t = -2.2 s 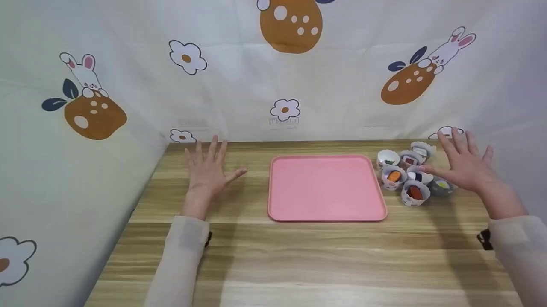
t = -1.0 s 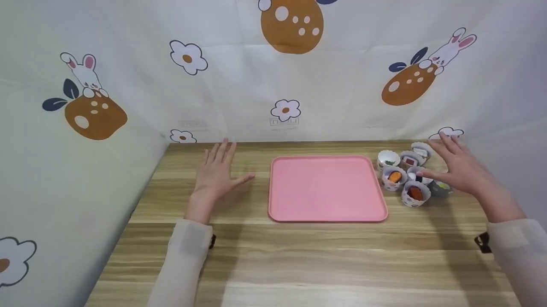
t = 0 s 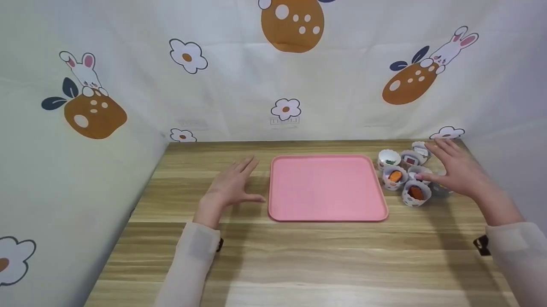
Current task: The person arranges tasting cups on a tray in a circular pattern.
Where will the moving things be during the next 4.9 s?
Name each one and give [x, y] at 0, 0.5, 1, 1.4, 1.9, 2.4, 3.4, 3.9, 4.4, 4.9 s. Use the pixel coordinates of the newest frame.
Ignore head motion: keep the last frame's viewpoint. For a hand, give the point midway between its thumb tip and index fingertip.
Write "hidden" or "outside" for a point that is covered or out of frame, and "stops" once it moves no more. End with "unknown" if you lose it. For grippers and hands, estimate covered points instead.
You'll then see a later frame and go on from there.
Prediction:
left hand: [259, 182] [264, 188] [270, 195] [272, 199] stops
right hand: [417, 162] [415, 165] [413, 165] [413, 167] [413, 168] [420, 169] [438, 167] [446, 163] [447, 165] [446, 170]

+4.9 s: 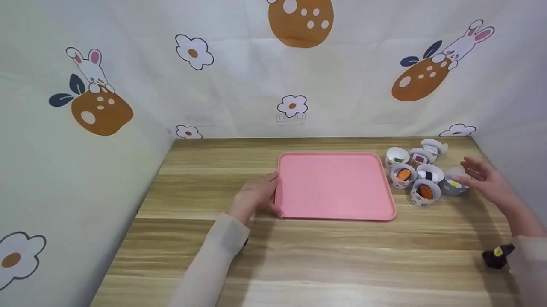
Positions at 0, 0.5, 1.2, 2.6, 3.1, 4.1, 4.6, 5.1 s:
paper cup with yellow-topped sushi: [455, 182] [455, 182] [456, 181] [461, 176] [462, 173] [448, 169] [434, 167] [424, 164]
right hand: [456, 169] [454, 174] [450, 180] [456, 173] [459, 170] [443, 165] [429, 164] [418, 161]

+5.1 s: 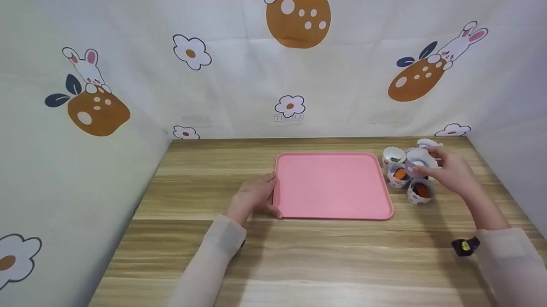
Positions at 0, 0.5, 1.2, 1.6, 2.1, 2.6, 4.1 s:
paper cup with yellow-topped sushi: [421, 163] [412, 161] [396, 161] [386, 160] [371, 160] [357, 157] [335, 156]
right hand: [415, 160] [405, 159] [390, 158] [381, 158] [367, 157] [353, 155] [330, 153]

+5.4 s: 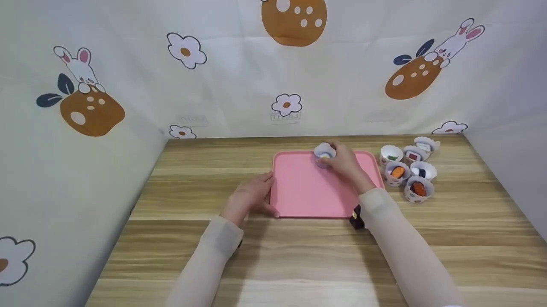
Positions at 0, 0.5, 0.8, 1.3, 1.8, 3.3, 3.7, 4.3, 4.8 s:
right hand: [319, 153] [319, 153] [321, 153] [325, 152] [334, 150] [357, 154] [369, 155] [385, 159] [393, 163]

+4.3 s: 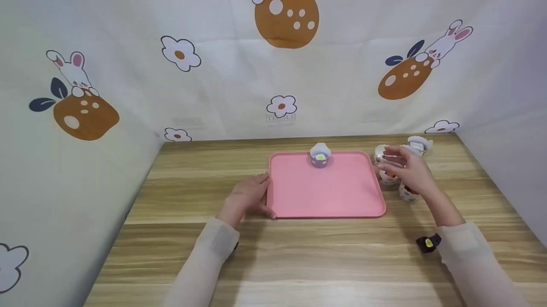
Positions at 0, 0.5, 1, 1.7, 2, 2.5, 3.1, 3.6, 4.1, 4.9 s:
right hand: [379, 158] [387, 162] [394, 165] [408, 175] [414, 177] [420, 179] [424, 181] [424, 186] [422, 188] [416, 189]

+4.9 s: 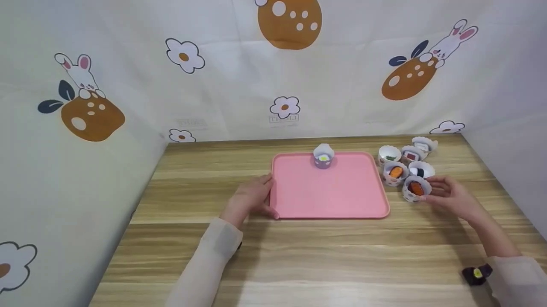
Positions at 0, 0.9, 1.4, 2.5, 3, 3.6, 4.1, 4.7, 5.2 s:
paper cup with red-topped sushi: [416, 189] [414, 189] [414, 190] [412, 190] [407, 187] [396, 181] [382, 175] [364, 170] [356, 168]
right hand: [421, 191] [414, 191] [413, 192] [411, 191] [406, 188] [396, 182] [380, 175] [364, 169] [355, 168]

